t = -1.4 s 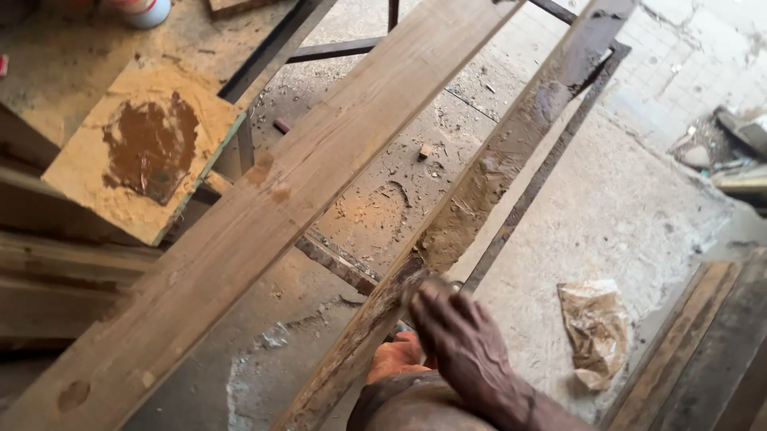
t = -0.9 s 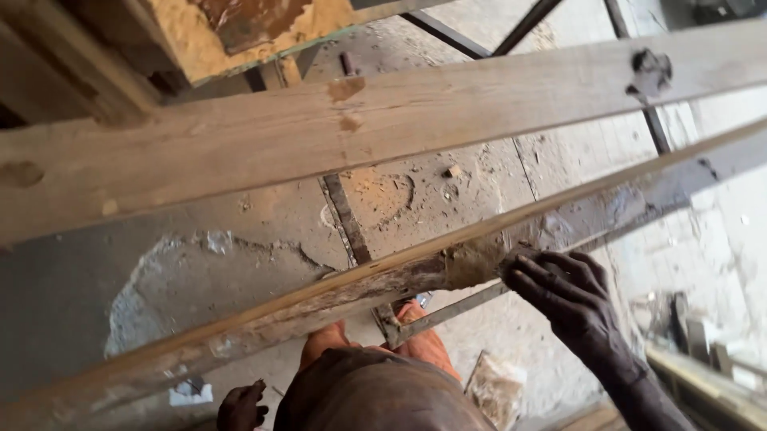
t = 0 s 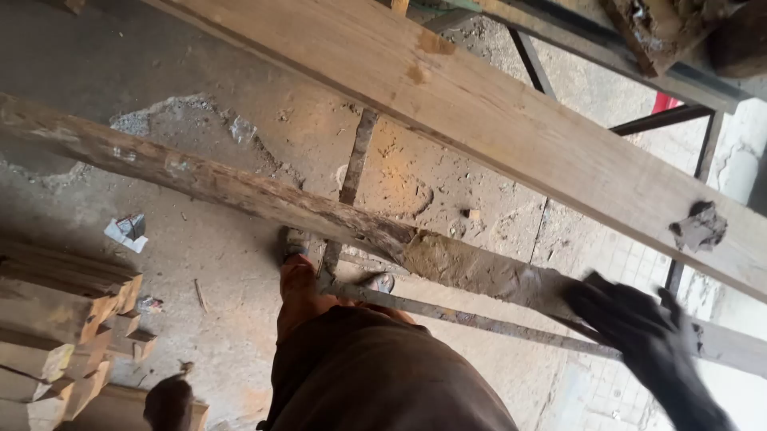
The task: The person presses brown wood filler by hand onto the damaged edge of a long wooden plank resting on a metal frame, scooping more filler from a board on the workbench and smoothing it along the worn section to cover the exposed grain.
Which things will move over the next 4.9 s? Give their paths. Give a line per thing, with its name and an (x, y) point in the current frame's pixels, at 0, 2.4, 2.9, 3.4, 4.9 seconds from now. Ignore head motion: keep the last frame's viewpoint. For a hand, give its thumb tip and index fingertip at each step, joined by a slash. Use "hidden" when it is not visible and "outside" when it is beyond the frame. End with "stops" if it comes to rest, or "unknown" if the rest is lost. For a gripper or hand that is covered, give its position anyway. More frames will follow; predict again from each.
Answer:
flat metal putty scraper: (575, 296) outside (717, 21) (725, 238) (439, 197)
right hand: (596, 320)/(578, 292) outside (722, 34)/(717, 22) (720, 258)/(715, 210) (422, 241)/(421, 203)

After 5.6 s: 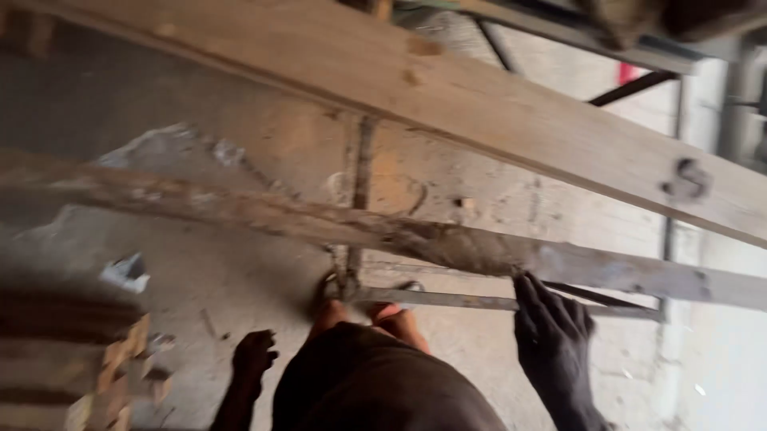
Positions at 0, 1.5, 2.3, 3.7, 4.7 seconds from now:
flat metal putty scraper: (523, 278) (517, 269) (470, 350) (319, 311) (483, 281)
left hand: (268, 338)/(272, 335) (213, 427)/(217, 428) (189, 405)/(188, 409) (185, 415)/(189, 417) outside
right hand: (508, 313)/(505, 281) (521, 293)/(507, 271) (449, 361)/(469, 327) (331, 334)/(346, 297) (500, 293)/(480, 294)

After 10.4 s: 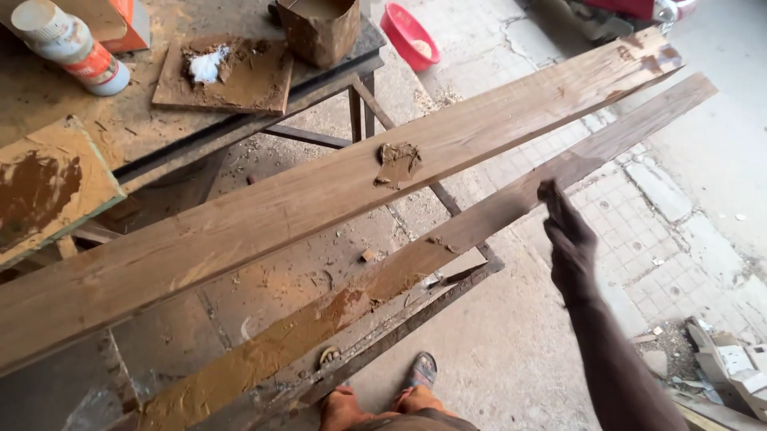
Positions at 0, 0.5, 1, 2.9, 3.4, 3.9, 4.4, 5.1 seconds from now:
flat metal putty scraper: (550, 195) (510, 199) (386, 332) (350, 263) (281, 318) (320, 283) (343, 269) (225, 335)
right hand: (543, 221)/(546, 185) (515, 202)/(504, 203) (381, 355)/(396, 320) (352, 277)/(349, 274) (290, 323)/(272, 314) (329, 293)/(318, 288) (360, 280)/(339, 276) (242, 347)/(220, 333)

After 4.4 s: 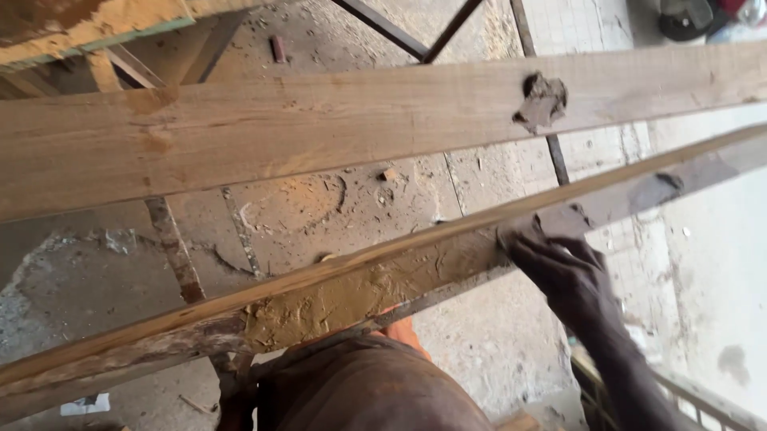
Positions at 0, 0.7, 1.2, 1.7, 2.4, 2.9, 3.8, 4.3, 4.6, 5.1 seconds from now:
flat metal putty scraper: (515, 237) (401, 285) (440, 289) (371, 318) (348, 369) (460, 323) (235, 384) (284, 366) (392, 343) outside
left hand: (259, 393)/(245, 370) (257, 384)/(238, 368) (267, 380)/(258, 374) (268, 390)/(269, 392) outside outside outside (175, 394)/(182, 398) (166, 398)/(170, 405) (146, 416)/(151, 420)
right hand: (535, 255)/(512, 245) (421, 304)/(400, 283) (450, 301)/(426, 283) (395, 360)/(359, 342) (392, 381)/(357, 395) (491, 337)/(458, 329) (260, 401)/(232, 373) (310, 394)/(278, 363) (373, 371)/(397, 336) outside

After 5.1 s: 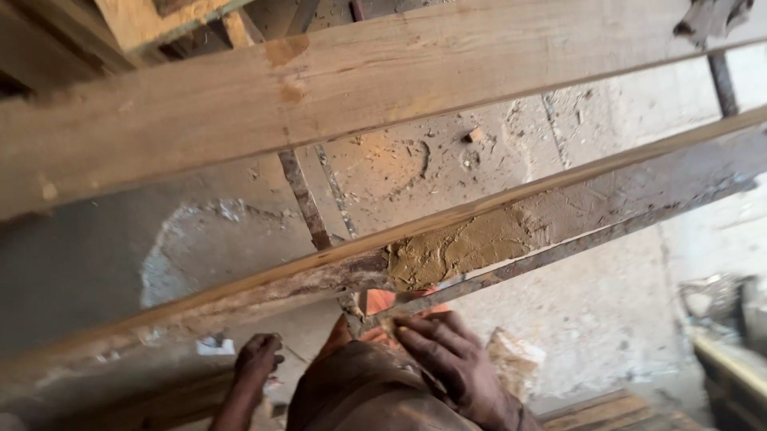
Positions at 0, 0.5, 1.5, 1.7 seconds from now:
flat metal putty scraper: (399, 326) (369, 276) (306, 280) (352, 310)
left hand: (277, 336)/(280, 341) (295, 361)/(300, 367) (284, 359)/(292, 367) (283, 358)/(290, 366)
right hand: (415, 362)/(398, 329) (388, 305)/(359, 279) (341, 312)/(300, 291) (372, 318)/(333, 316)

